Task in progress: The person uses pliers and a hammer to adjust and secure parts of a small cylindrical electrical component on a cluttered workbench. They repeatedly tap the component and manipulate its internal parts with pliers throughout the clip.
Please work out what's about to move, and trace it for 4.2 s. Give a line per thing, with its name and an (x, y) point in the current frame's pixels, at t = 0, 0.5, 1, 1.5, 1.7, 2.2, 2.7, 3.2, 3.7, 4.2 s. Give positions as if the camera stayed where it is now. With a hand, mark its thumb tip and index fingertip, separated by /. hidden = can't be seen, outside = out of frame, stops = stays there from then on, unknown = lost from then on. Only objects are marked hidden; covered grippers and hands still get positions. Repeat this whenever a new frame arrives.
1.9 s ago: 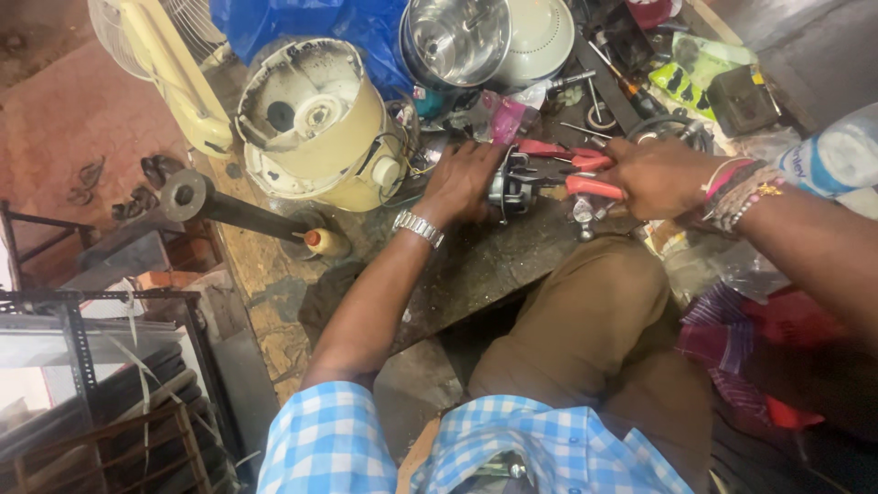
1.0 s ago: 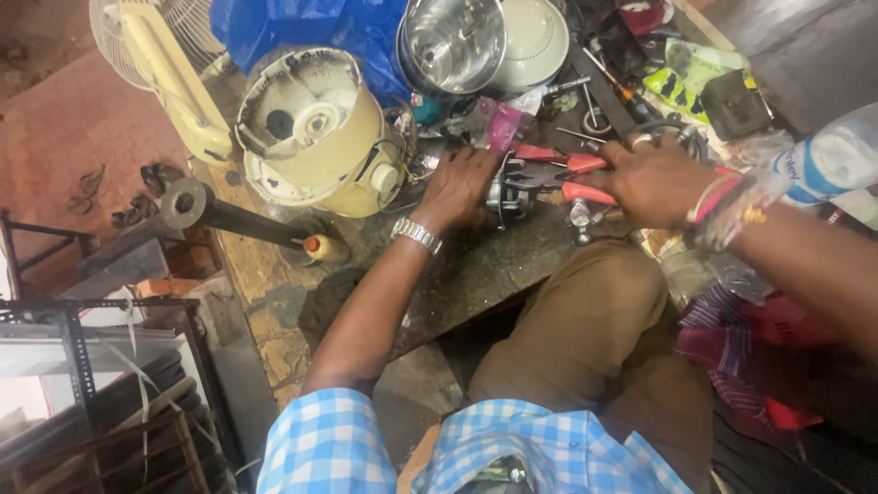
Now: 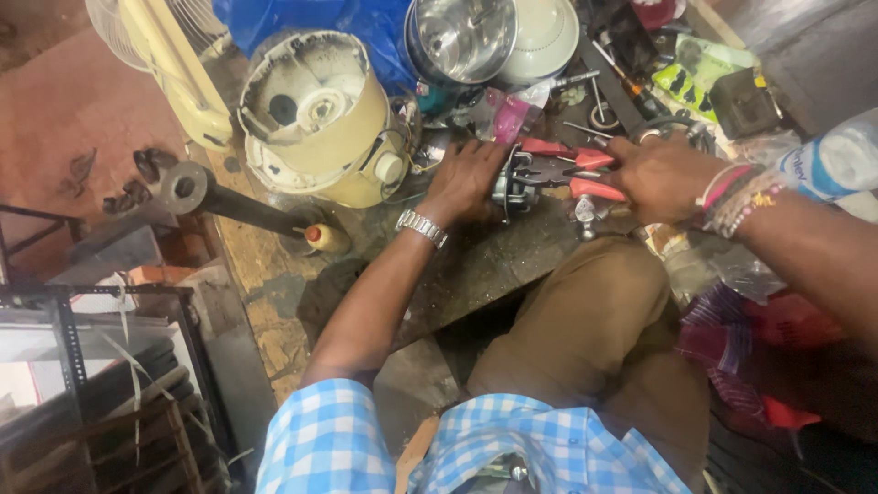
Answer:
red-handled pliers: (576, 176) (576, 172) (588, 175) (494, 258) (495, 248) stops
left hand: (498, 216)/(504, 142) (490, 204)/(504, 141) (489, 199)/(502, 136) (473, 195)/(480, 137) (470, 199)/(480, 143) (467, 207)/(482, 155) (477, 210)/(462, 172) (474, 192)/(432, 155) (467, 178)/(438, 154) (524, 182)/(491, 140)
right hand: (614, 220)/(612, 190) (614, 194)/(603, 176) (635, 205)/(619, 182) (519, 266)/(497, 254) (516, 266)/(507, 244) (528, 235)/(538, 178) stops

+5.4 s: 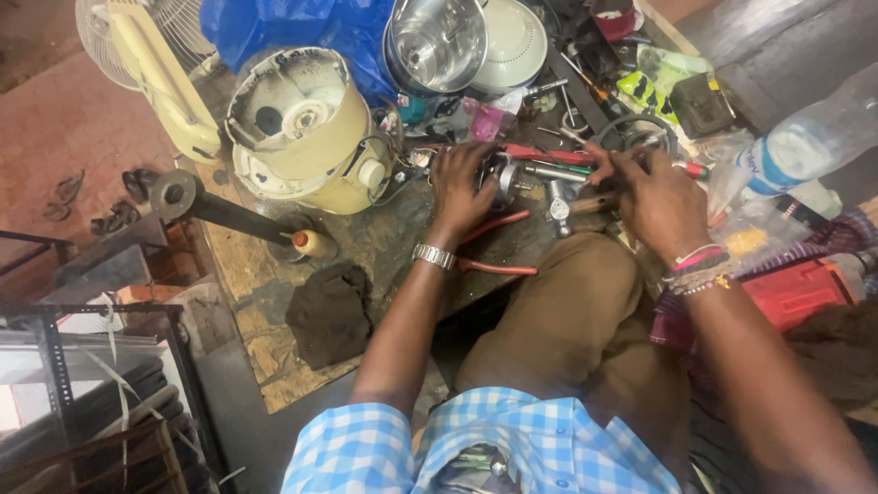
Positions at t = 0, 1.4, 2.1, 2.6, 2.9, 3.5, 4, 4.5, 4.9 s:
red four-way socket wrench: (613, 166) (560, 173) (559, 169) (557, 177) (554, 176) (560, 182) (588, 185) (603, 175) (616, 165)
left hand: (494, 180)/(490, 144) (511, 206)/(491, 142) stops
right hand: (628, 190)/(613, 155) (587, 194)/(551, 171) (572, 185)/(539, 157) (567, 198)/(545, 168) (557, 201)/(536, 169) (545, 194)/(555, 205) (603, 172)/(581, 165) (620, 166)/(603, 141) (608, 178)/(609, 158)

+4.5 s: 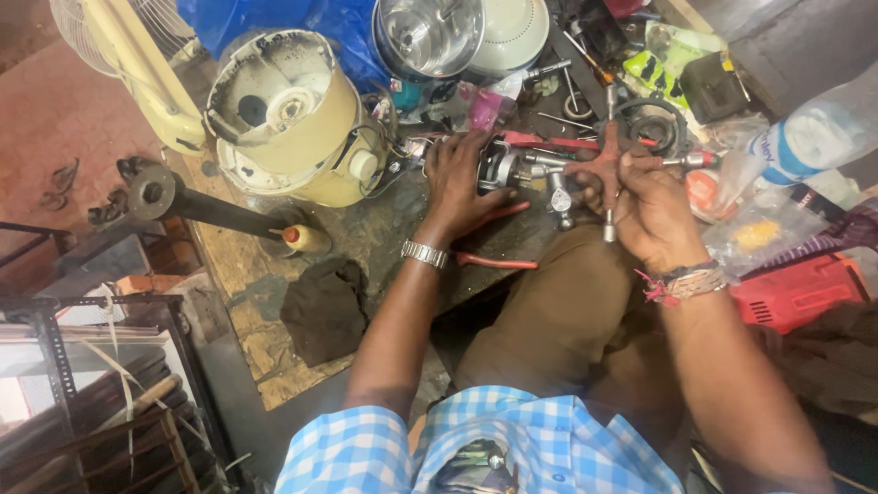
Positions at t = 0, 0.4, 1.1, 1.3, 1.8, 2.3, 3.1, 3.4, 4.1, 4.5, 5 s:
red four-way socket wrench: (609, 165) (623, 156) (568, 164) (555, 164) (551, 165) (555, 161) (557, 163) (552, 166) (555, 161) (552, 156) (560, 170)
right hand: (627, 155)/(609, 127) (615, 170)/(615, 148) (567, 176)/(564, 157) (563, 177)/(547, 160) (551, 188)/(526, 152) (546, 186)/(537, 139) (542, 179)/(532, 146) (546, 183)/(526, 151) (548, 191)/(552, 144) (552, 157)/(567, 148) (561, 133)/(588, 155)

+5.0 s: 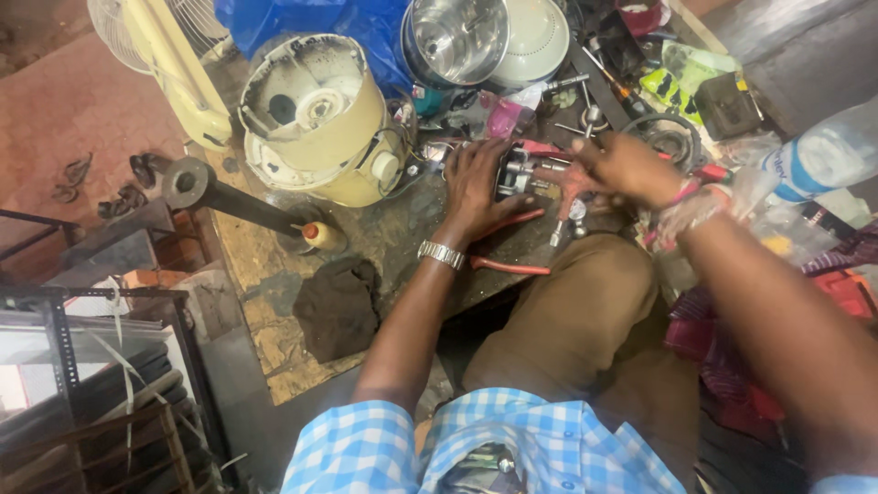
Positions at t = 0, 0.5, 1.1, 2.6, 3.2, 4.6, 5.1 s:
red four-way socket wrench: (573, 180) (574, 174) (572, 176) (582, 169) (573, 170) (575, 163) (573, 159)
right hand: (577, 144)/(601, 166) (573, 198)/(572, 153) (557, 190)/(551, 155) (582, 178)/(561, 153) (557, 180)/(541, 154) (568, 163)/(581, 162) (563, 146)/(583, 145)

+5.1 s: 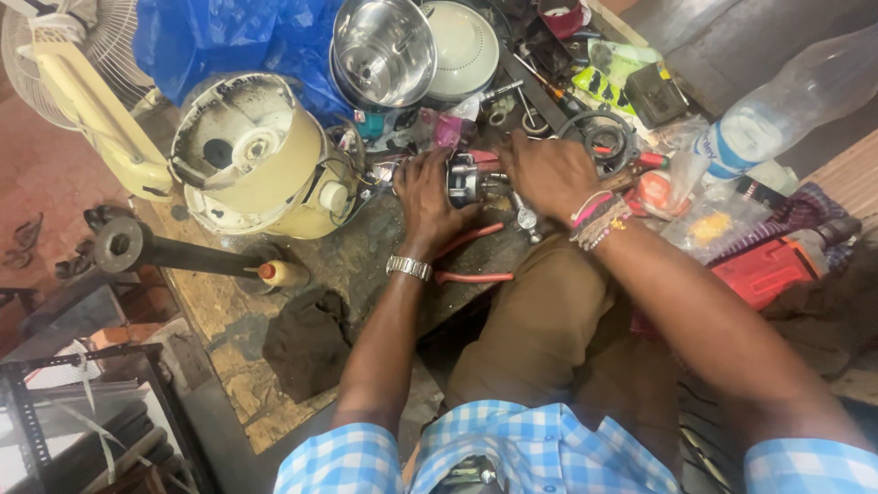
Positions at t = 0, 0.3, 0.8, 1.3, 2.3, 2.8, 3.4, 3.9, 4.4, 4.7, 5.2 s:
right hand: (507, 155)/(527, 152) (496, 133)/(509, 157) (529, 189)/(512, 150) (499, 198)/(498, 148) (500, 195)/(504, 173) (532, 193)/(511, 163) (520, 196)/(495, 170) (510, 194)/(498, 162) (483, 198)/(499, 150) (489, 190)/(506, 162) (497, 188)/(477, 164)

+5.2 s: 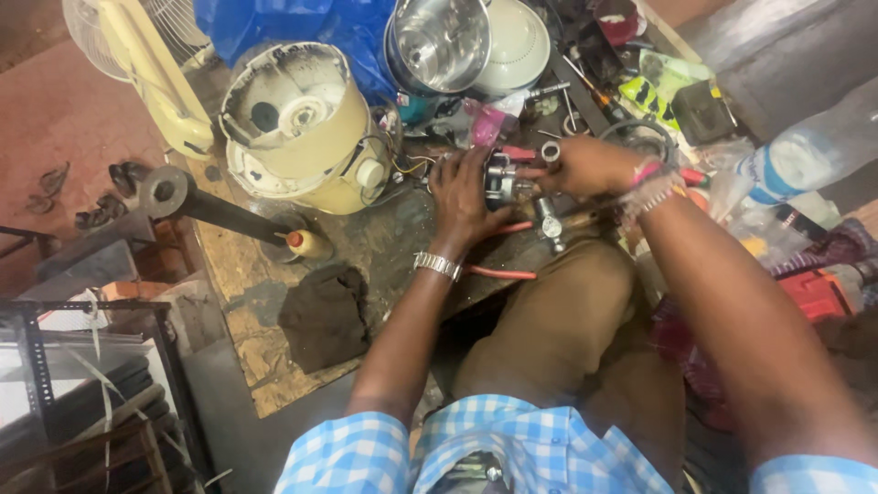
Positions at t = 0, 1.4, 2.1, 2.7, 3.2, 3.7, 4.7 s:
right hand: (534, 186)/(515, 160) (544, 195)/(529, 162) (564, 173)/(535, 152) (542, 191)/(520, 166) (547, 196)/(530, 176) (535, 192)/(517, 171) (523, 156)/(534, 180)

